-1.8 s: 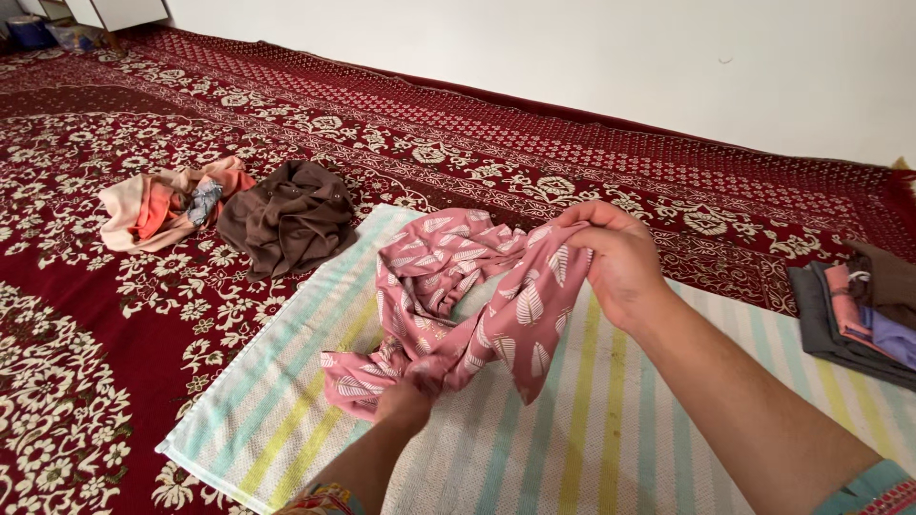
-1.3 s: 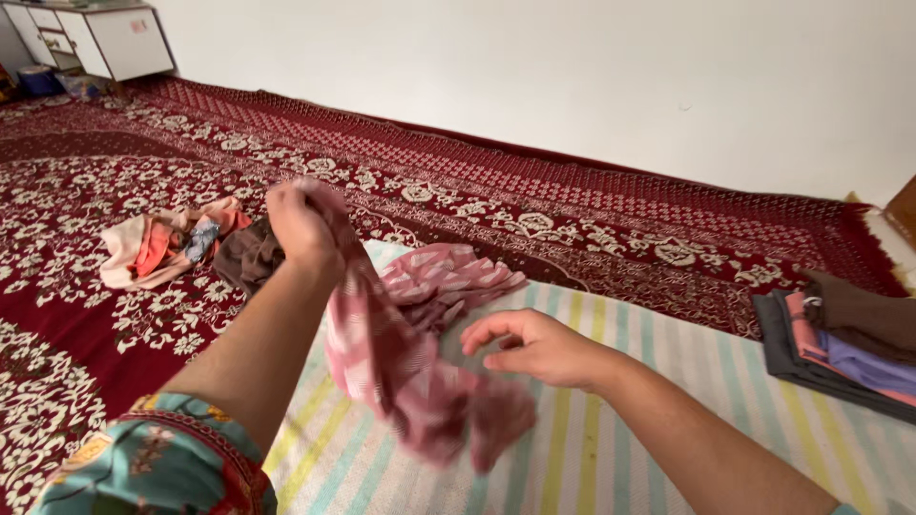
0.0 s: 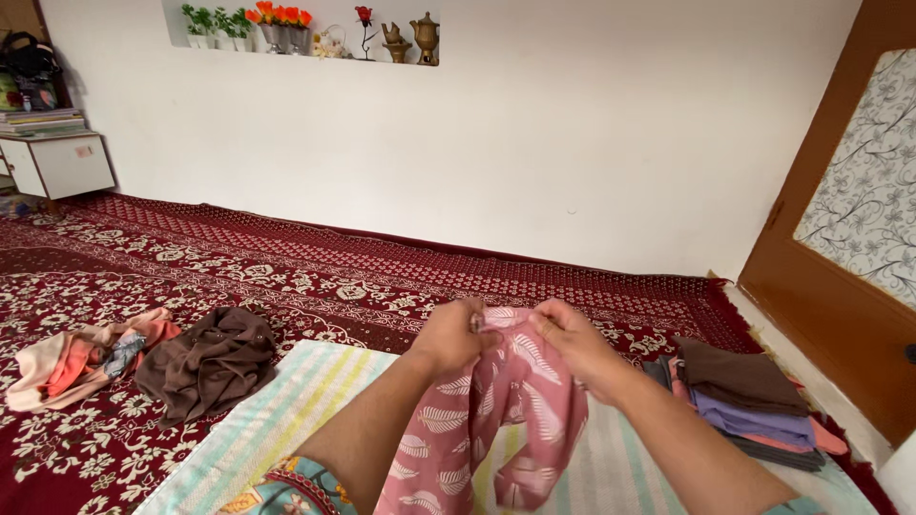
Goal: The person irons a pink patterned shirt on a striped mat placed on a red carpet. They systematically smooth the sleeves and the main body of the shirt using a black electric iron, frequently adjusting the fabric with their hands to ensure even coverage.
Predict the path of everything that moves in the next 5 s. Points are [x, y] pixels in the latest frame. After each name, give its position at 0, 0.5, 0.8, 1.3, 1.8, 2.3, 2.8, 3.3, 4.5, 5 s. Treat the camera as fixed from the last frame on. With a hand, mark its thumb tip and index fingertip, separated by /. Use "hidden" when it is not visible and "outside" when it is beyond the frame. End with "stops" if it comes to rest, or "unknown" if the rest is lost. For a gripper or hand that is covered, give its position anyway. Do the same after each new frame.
pink leaf-patterned shirt: [465, 415] [438, 417] [438, 423] [426, 415] [273, 333] outside [389, 494] outside [420, 498] [429, 483]
left hand: [495, 341]/[486, 325] [453, 328]/[447, 329] [428, 342]/[435, 335] [388, 342]/[391, 330] [93, 187]/[86, 194] outside [362, 394]/[354, 394] [423, 437]/[413, 446] outside outside
right hand: [531, 322]/[526, 326] [587, 388]/[599, 394] [619, 399]/[622, 391] [663, 355]/[667, 352] [572, 273]/[562, 259] [528, 234]/[522, 227] [690, 485]/[686, 486] outside outside outside

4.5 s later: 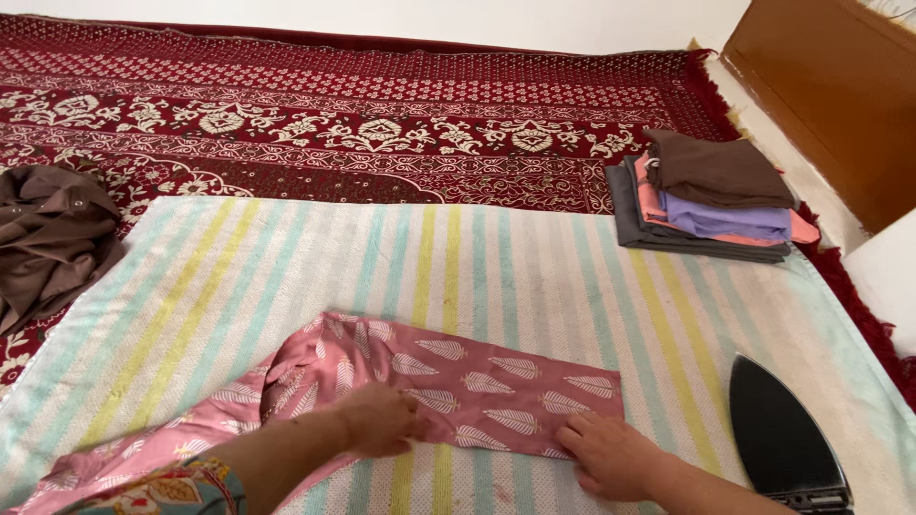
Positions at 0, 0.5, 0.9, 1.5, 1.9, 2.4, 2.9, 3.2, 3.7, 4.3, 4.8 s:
pink leaf-patterned shirt: [322, 386] [329, 370] [334, 361] [316, 359] [272, 393] [218, 451] [218, 453] [227, 433] [246, 433] [223, 446] [207, 445]
black electric iron: [783, 436] [783, 436] [798, 464] [744, 438] [594, 432] [502, 419] [492, 403] [523, 395] [647, 429] [504, 454] [414, 426]
left hand: [407, 445]/[427, 435] [400, 433]/[408, 424] [411, 404]/[419, 391] [408, 409]/[430, 389] [362, 414]/[383, 392] [394, 427]/[393, 402] [400, 421]/[404, 392] [392, 414]/[402, 383] [389, 456]/[376, 441] [368, 435]/[376, 438] [355, 403]/[378, 387]
right hand: [585, 471]/[569, 444] [643, 449]/[628, 443] [782, 394]/[798, 388] [757, 430]/[747, 431] [602, 404]/[605, 411] [508, 386]/[514, 378] [500, 371]/[512, 370] [523, 361]/[537, 353] [645, 390]/[656, 389] [506, 422]/[505, 412] [436, 411]/[441, 394]

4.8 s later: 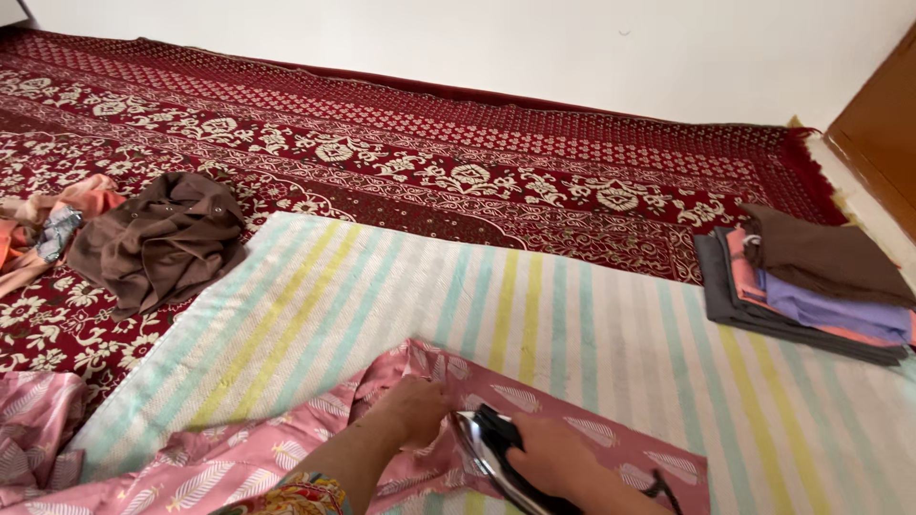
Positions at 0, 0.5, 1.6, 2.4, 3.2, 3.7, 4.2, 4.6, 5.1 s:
pink leaf-patterned shirt: [293, 436] [299, 425] [294, 423] [286, 419] [367, 451] [392, 450] [411, 433] [429, 423] [428, 416]
black electric iron: [512, 461] [520, 409] [475, 365] [478, 443] [458, 395] [532, 409] [690, 469] [653, 489] [705, 473]
left hand: [430, 423]/[453, 411] [422, 349]/[396, 337] [432, 340]/[426, 332] [432, 398]/[436, 377] [419, 384]/[427, 349] [439, 414]/[472, 368] [445, 392]/[478, 355] [465, 387]/[470, 364] [458, 371]/[474, 350]
right hand: [512, 448]/[517, 431] [525, 403]/[533, 396] [476, 358]/[484, 352] [489, 433]/[496, 432] [464, 378]/[474, 375] [542, 389]/[555, 390] [698, 446]/[714, 453] [647, 460]/[648, 464] [709, 448]/[727, 452]

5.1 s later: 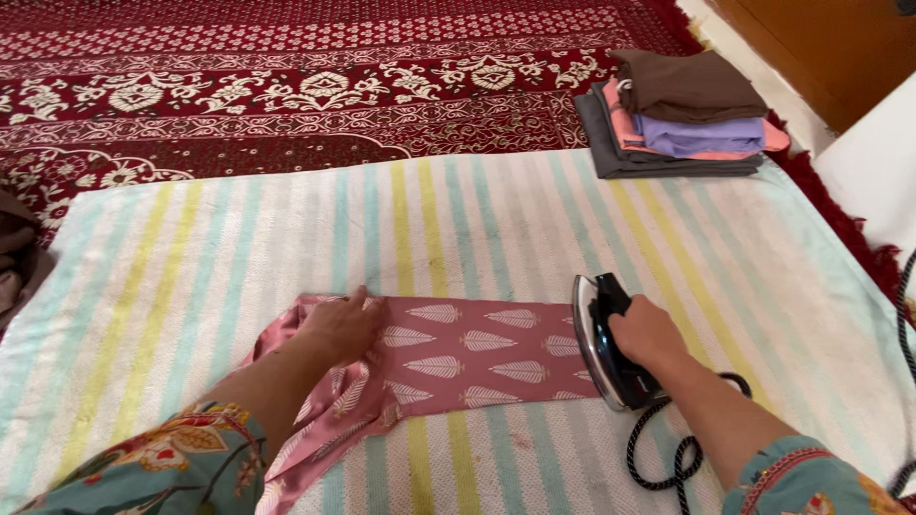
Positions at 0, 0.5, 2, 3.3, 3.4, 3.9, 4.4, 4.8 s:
pink leaf-patterned shirt: [351, 386] [341, 397] [309, 378] [232, 343] [235, 342] [241, 343] [250, 335] [221, 329]
black electric iron: [615, 343] [738, 345] [757, 346] [757, 346] [757, 346] [757, 346] [757, 346] [749, 354]
left hand: [367, 330]/[379, 302] [361, 350]/[359, 310] [295, 278]/[293, 273] [328, 400]/[339, 385] [358, 384]/[371, 359] [365, 406]/[397, 339] [357, 411]/[393, 330] [310, 384]/[324, 347]
right hand: [616, 317]/[631, 314] [741, 315]/[758, 323] [557, 318]/[561, 313] [570, 334]/[564, 323] [522, 352]/[517, 327] [589, 333]/[592, 301] [795, 316]/[787, 346] [778, 349]/[771, 369]

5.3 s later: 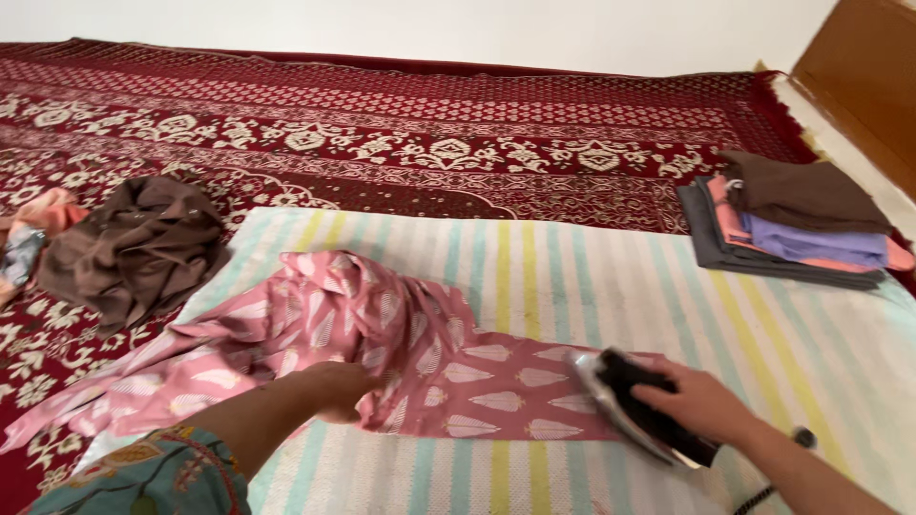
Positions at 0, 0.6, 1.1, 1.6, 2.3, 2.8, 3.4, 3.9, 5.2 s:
black electric iron: [647, 409] [469, 430] [411, 423] [420, 431] [495, 358] [471, 385] [607, 370] [663, 421] [669, 421]
left hand: [353, 423]/[380, 396] [372, 413]/[382, 407] [358, 395]/[358, 395] [375, 414]/[377, 376] [403, 416]/[422, 378] [416, 402]/[420, 378] [441, 413]/[460, 364] [439, 416]/[442, 390] [388, 420]/[388, 415]
right hand: [639, 392]/[641, 371] [469, 416]/[484, 404] [407, 407]/[423, 397] [419, 418]/[432, 405] [496, 343]/[513, 342] [465, 359]/[482, 363] [611, 344]/[631, 354] [673, 428]/[662, 411] [676, 421]/[666, 394]

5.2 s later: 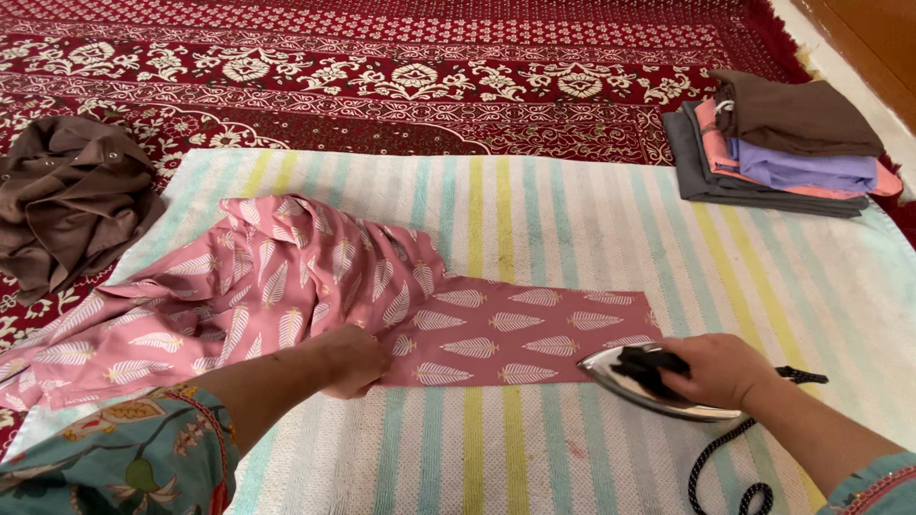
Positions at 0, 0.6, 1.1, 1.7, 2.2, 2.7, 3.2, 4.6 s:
pink leaf-patterned shirt: [286, 300] [295, 301] [292, 305] [294, 302] [294, 302] [293, 303] [297, 309] [354, 299]
black electric iron: [660, 379] [442, 386] [482, 363] [514, 318] [494, 306] [604, 325] [652, 400] outside
left hand: [364, 384]/[363, 379] [361, 386]/[349, 382] [386, 365]/[404, 337] [421, 350]/[431, 314] [427, 361]/[429, 316] [413, 386]/[410, 353] [429, 409]/[444, 354] [469, 372]/[484, 335]
right hand: [664, 375]/[654, 348] [435, 376]/[452, 364] [477, 350]/[492, 338] [512, 301]/[528, 297] [491, 288]/[509, 284] [604, 302]/[620, 301] [661, 398]/[661, 389] outside

